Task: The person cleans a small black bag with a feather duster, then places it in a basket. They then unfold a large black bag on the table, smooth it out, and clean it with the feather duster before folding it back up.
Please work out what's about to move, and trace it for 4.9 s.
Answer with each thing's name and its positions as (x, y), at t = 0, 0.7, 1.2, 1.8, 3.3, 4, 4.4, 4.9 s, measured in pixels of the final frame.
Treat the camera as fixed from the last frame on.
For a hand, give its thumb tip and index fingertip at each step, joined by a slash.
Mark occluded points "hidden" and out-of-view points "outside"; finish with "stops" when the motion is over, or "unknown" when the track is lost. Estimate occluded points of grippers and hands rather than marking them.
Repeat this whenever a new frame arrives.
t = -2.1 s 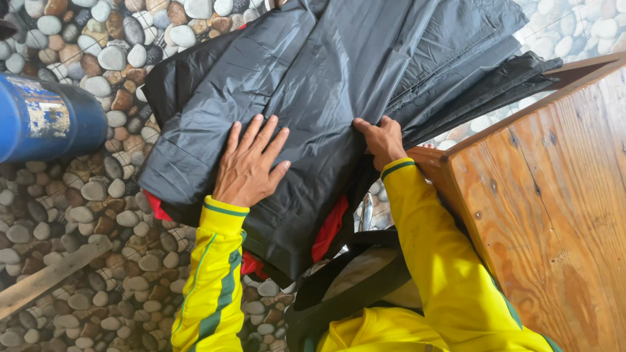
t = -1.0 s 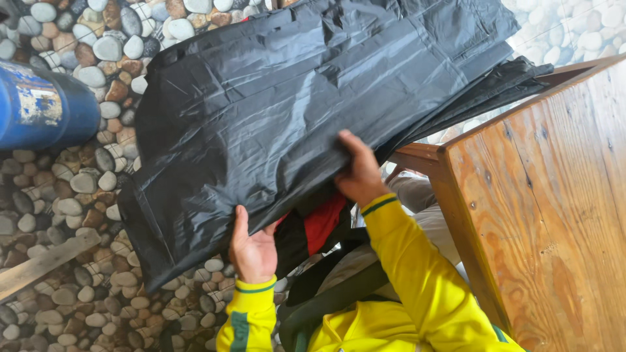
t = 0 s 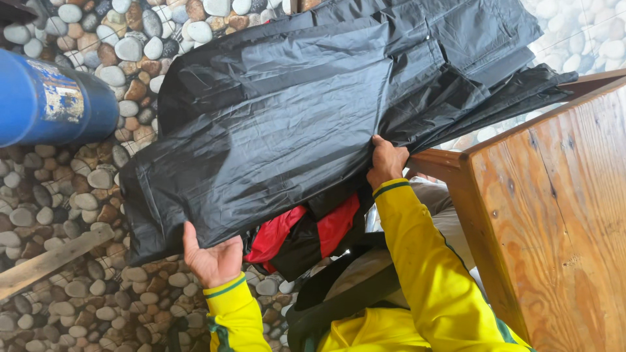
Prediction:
large black bag with red patches: (313, 122) (241, 155) (315, 158) outside (580, 289) (566, 289) (549, 278) (586, 258)
left hand: (189, 228)/(199, 212) (131, 274)/(134, 269) (138, 282)/(145, 258) (487, 200)/(475, 189) (548, 223)/(539, 192) (546, 219)/(534, 196) (540, 169)/(558, 153) (569, 139)/(585, 132)
right hand: (376, 141)/(393, 154) (321, 134)/(336, 137) (466, 124)/(482, 112) outside (621, 317)/outside (624, 320)/outside outside outside

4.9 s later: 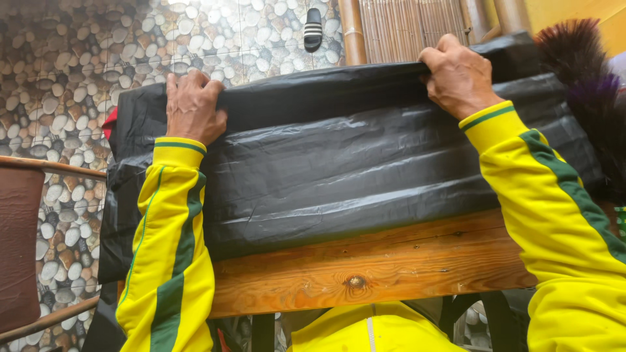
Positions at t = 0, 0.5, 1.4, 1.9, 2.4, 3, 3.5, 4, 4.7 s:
large black bag with red patches: (342, 156) (348, 155) (350, 159) (351, 194) (346, 208) (351, 201) (342, 202) (343, 198) (330, 190)
left hand: (218, 112)/(221, 92) (257, 120)/(274, 120) (249, 204)/(245, 192) (227, 322)/outside outside (243, 332)/(229, 284) (251, 242)/(225, 246) (250, 229)/(234, 223) (434, 253)/(439, 215)
right hand: (423, 84)/(427, 67) (368, 138)/(374, 106) (435, 225)/(423, 197) (474, 298)/(457, 301) outside/(414, 314) (384, 234)/(386, 191) (390, 210)/(391, 173) (383, 197)/(387, 158) (458, 209)/(474, 169)

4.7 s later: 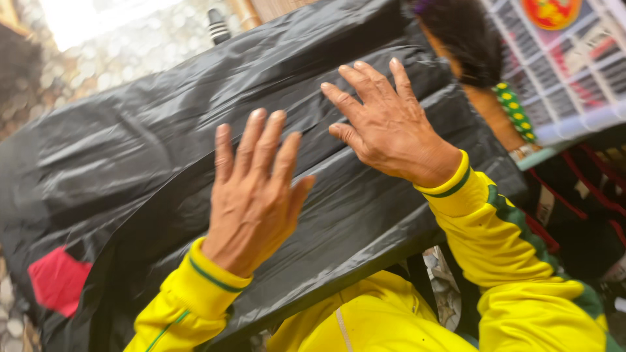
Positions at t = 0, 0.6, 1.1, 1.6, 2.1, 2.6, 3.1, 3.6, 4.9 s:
feather duster with green handle: (474, 54) (474, 54) (469, 28) (500, 4) (216, 140) (357, 72) (267, 158) (296, 152) (338, 118)
left hand: (310, 181)/(297, 143) (455, 118)/(467, 86) (455, 116)/(467, 84) (402, 128)/(403, 86) (234, 164)/(220, 141) (235, 156)/(215, 133) (233, 158)/(221, 144) (238, 154)/(218, 136) (237, 151)/(217, 135)
right hand: (333, 135)/(329, 91) (468, 94)/(475, 65) (465, 95)/(476, 72) (496, 88)/(505, 45) (272, 199)/(254, 164) (384, 123)/(368, 96) (335, 202)/(309, 180) (348, 205)/(332, 179) (357, 161)/(348, 131)

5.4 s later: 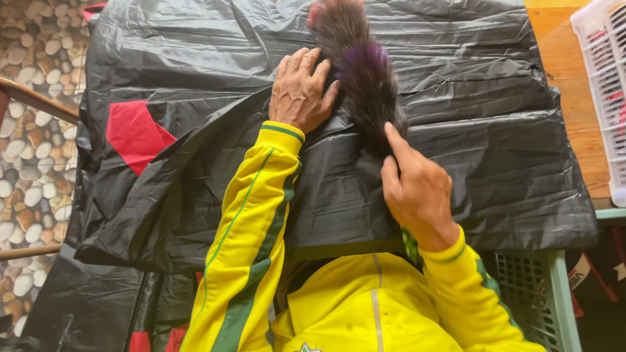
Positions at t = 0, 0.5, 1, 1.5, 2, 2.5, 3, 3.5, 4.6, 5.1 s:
feather duster with green handle: (374, 108) (484, 147) (411, 76) (347, 87) (347, 87) (355, 72) (102, 83) (215, 177) (364, 109) (366, 106)
left hand: (340, 88)/(329, 68) (348, 87)/(338, 64) (343, 83)/(333, 55) (323, 87)/(343, 55) (388, 143)/(370, 92) (333, 147)/(324, 123) (141, 157)/(131, 148) (235, 267)/(222, 240) (366, 199)/(356, 173) (301, 119)/(293, 104)
right hand: (395, 168)/(388, 131) (489, 212)/(489, 174) (415, 140)/(413, 94) (380, 58)/(390, 30) (377, 72)/(393, 46) (378, 78)/(393, 51) (374, 71)/(394, 49) (375, 76)/(393, 49) (346, 158)/(349, 121) (446, 115)/(461, 109)

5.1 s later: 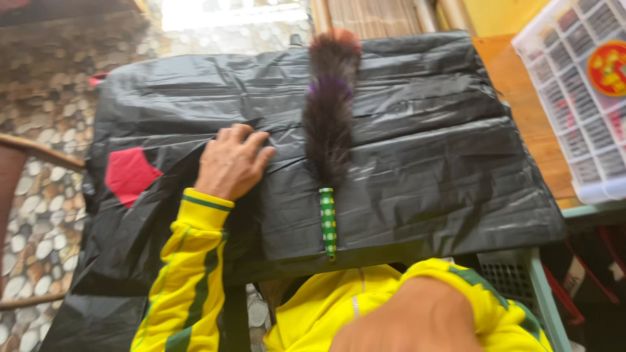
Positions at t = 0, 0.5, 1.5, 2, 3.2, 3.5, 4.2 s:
feather duster with green handle: (329, 137) (329, 137) (427, 147) (387, 126) (483, 79) (309, 75) (484, 76)
left hand: (274, 155)/(267, 143) (263, 148)/(259, 135) (266, 150)/(262, 136) (264, 144)/(264, 123) (282, 125)/(272, 103) stops
right hand: (385, 139)/(400, 133) (298, 212)/(315, 176) (430, 230)/(437, 186) (410, 181)/(401, 154) (483, 114)/(479, 97) (345, 131)/(335, 100) (481, 116)/(482, 100)

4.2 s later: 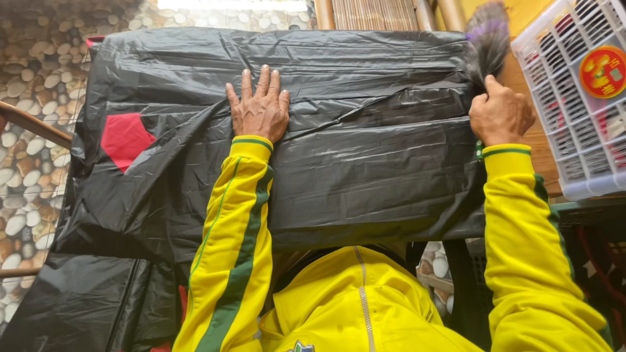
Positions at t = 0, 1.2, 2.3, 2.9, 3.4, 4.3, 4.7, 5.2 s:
feather duster with green handle: (486, 68) (394, 58) (282, 85) (101, 84) (253, 144) (214, 173) (116, 157) (209, 92)
left hand: (288, 100)/(277, 77) (287, 98)/(276, 78) (315, 144)/(285, 101) (117, 124)/(115, 119) (236, 206)/(224, 174) (220, 237)/(205, 210) (148, 212)/(127, 188) (210, 144)/(202, 139)
right hand: (481, 106)/(483, 91) (398, 114)/(403, 76) (302, 76)/(310, 51) (299, 76)/(311, 56) (304, 83)/(316, 61) (300, 79)/(310, 56) stops

